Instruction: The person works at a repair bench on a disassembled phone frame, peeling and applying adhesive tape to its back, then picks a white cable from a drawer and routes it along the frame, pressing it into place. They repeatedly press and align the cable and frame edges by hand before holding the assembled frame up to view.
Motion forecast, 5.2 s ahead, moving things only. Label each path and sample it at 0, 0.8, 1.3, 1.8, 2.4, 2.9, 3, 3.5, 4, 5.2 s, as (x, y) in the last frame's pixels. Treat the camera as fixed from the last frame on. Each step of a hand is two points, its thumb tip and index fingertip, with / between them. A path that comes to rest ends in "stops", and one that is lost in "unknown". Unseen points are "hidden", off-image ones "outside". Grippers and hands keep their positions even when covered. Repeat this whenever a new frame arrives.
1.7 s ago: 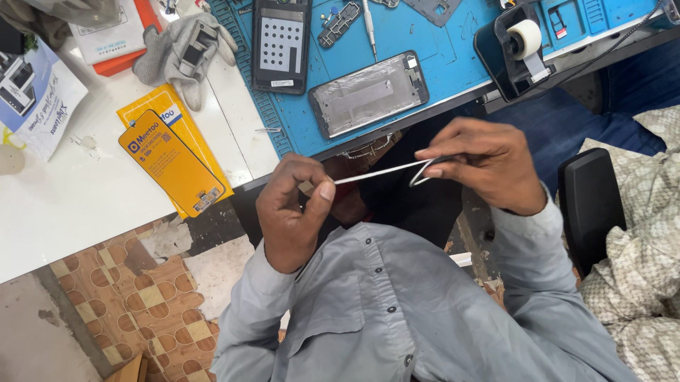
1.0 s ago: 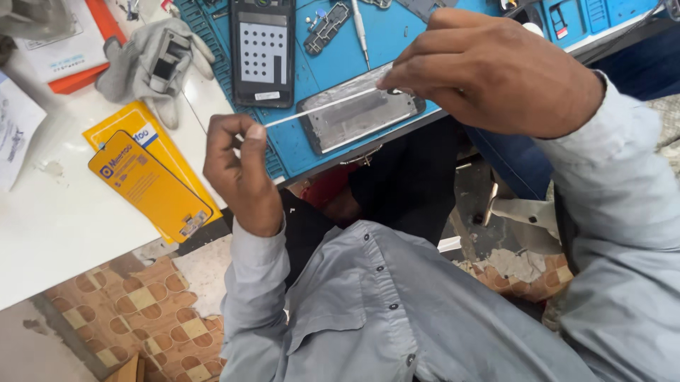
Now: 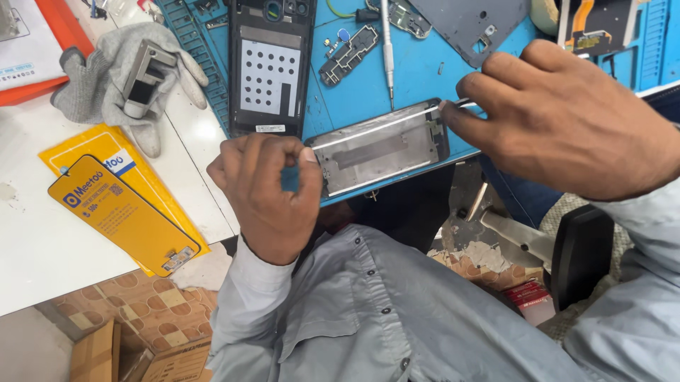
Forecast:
thin black roll of adhesive tape: (467, 103) (574, 77) (574, 77) (576, 76) (578, 75) (578, 73) (577, 72) (571, 74) (572, 70) (476, 76)
left hand: (308, 154)/(300, 153) (320, 139)/(310, 132) (320, 137)/(310, 130) (308, 149)/(293, 145) (347, 159)/(335, 129) (388, 161)/(366, 123) (396, 159)/(376, 118) (415, 160)/(393, 110) (416, 156)/(409, 109) (416, 170)/(423, 113)
right hand: (495, 139)/(458, 108) (490, 131)/(453, 99) (486, 129)/(452, 97) (486, 136)/(456, 100) (487, 141)/(455, 98) (481, 136)/(450, 99) (483, 137)/(449, 99) (479, 134)/(450, 96) (483, 135)/(455, 99) (476, 102)/(479, 52)

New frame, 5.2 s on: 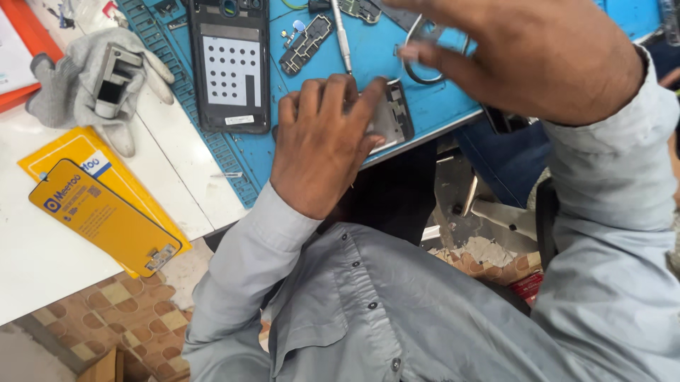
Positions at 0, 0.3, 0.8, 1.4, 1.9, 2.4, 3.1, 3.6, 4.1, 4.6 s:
small metal blade: (226, 175) (226, 175) (226, 175) hidden hidden (394, 107) (352, 110) (355, 103) stops
left hand: (381, 140)/(378, 81) (290, 320)/(238, 211) outside/(9, 362) (88, 368)/(71, 325) (118, 318)/(98, 291) (352, 176)/(332, 128) (363, 160)/(328, 110) (365, 163)/(336, 106) (365, 164)/(342, 103) (365, 163)/(325, 106)
right hand: (422, 61)/(418, 13) (254, 350)/(181, 272) (236, 219)/(224, 202) (225, 207)/(222, 195) (223, 223)/(221, 212) (401, 108)/(400, 90) (357, 120)/(361, 104) stops

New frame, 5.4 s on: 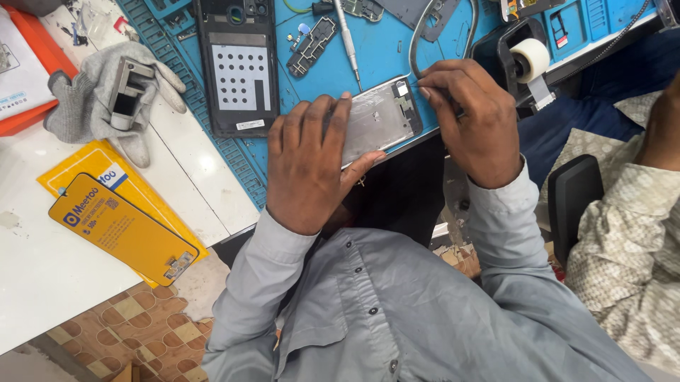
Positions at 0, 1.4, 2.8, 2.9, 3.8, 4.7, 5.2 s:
thin black roll of adhesive tape: (443, 32) (474, 35) (451, 51) stops
small metal blade: (415, 87) (473, 82) hidden hidden hidden hidden hidden
left hand: (383, 159)/(343, 97) (387, 160)/(356, 97) (396, 169)/(348, 102) (394, 168)/(348, 103) (393, 170)/(343, 106) (350, 139)/(332, 99) (319, 139)/(316, 99)
right hand: (424, 87)/(429, 84) (488, 90)/(491, 85) (399, 99)/(393, 85) (400, 98)/(394, 82) (405, 99)/(391, 90) (400, 96)/(387, 92) (394, 101)/(380, 95)

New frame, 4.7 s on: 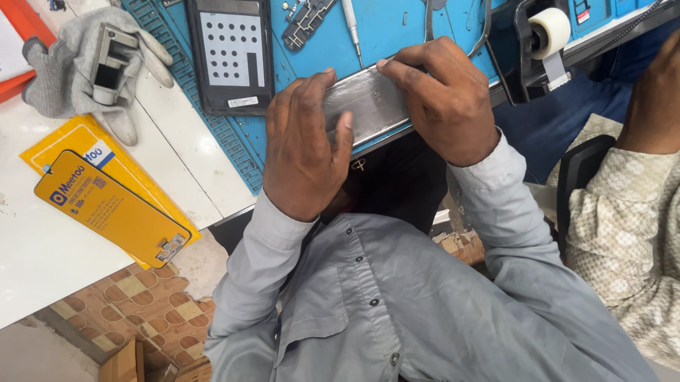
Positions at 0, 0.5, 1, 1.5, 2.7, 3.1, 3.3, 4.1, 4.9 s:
thin black roll of adhesive tape: (459, 19) (459, 19) (459, 19) (459, 19) (459, 19) (459, 19) (459, 19) (437, 45) (447, 72)
left hand: (347, 118)/(327, 73) (313, 117)/(309, 72) (307, 119)/(299, 76) (306, 126)/(309, 85) (406, 132)/(377, 71) (403, 131)/(376, 74) (403, 132)/(374, 75) (401, 143)/(376, 86) (397, 145)/(371, 92)
right hand: (402, 72)/(387, 67) (395, 77)/(380, 70) (371, 88)/(352, 80) (384, 87)/(376, 71) (404, 83)/(402, 65) (413, 86)/(406, 73) (452, 65)/(447, 46) (434, 10)/(420, 4) (419, 36)/(405, 24)

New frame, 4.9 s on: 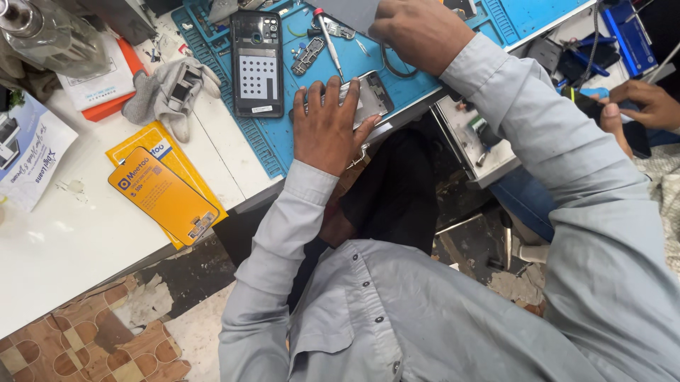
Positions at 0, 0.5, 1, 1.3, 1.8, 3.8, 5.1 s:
thin black roll of adhesive tape: (401, 57) (406, 53) (384, 15) (387, 42) (354, 135) hidden (60, 220)
left hand: (377, 119)/(353, 81) (377, 119)/(354, 80) (381, 118)/(352, 77) (375, 107)/(351, 81) (354, 153)/(347, 146) (146, 267)/(135, 270) (443, 271)/(448, 215)
right hand: (376, 33)/(367, 28) (395, 35)/(382, 28) (397, 11)/outside (402, 48)/(409, 33) (382, 154)/(372, 139) (321, 248)/(314, 236) (556, 137)/(551, 127)

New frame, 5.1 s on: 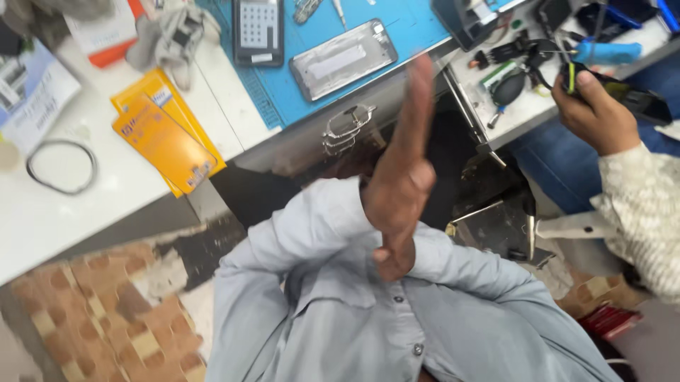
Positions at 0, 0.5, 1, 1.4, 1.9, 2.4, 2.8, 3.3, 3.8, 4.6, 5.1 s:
phone frame with silver backing: (343, 59) (343, 59) (343, 59) (343, 59) (343, 59) (343, 59) (343, 59) (343, 59) (340, 54) (340, 45) (340, 48)
left hand: (429, 187)/(432, 115) (342, 204)/(351, 198) (269, 159)/(274, 151) (299, 130)/(304, 122) (264, 74)/(280, 60) (285, 100)/(291, 95) (312, 119)/(306, 107) (334, 94)/(309, 54) (328, 88)/(293, 39) (324, 81)/(277, 28) (324, 81)/(271, 24)
right hand: (573, 72)/(567, 58) outside outside outside outside (312, 93)/(308, 76) (321, 109)/(311, 90) (375, 36)/(374, 18) (372, 29)/(368, 5) (337, 41)/(325, 11) (362, 25)/outside

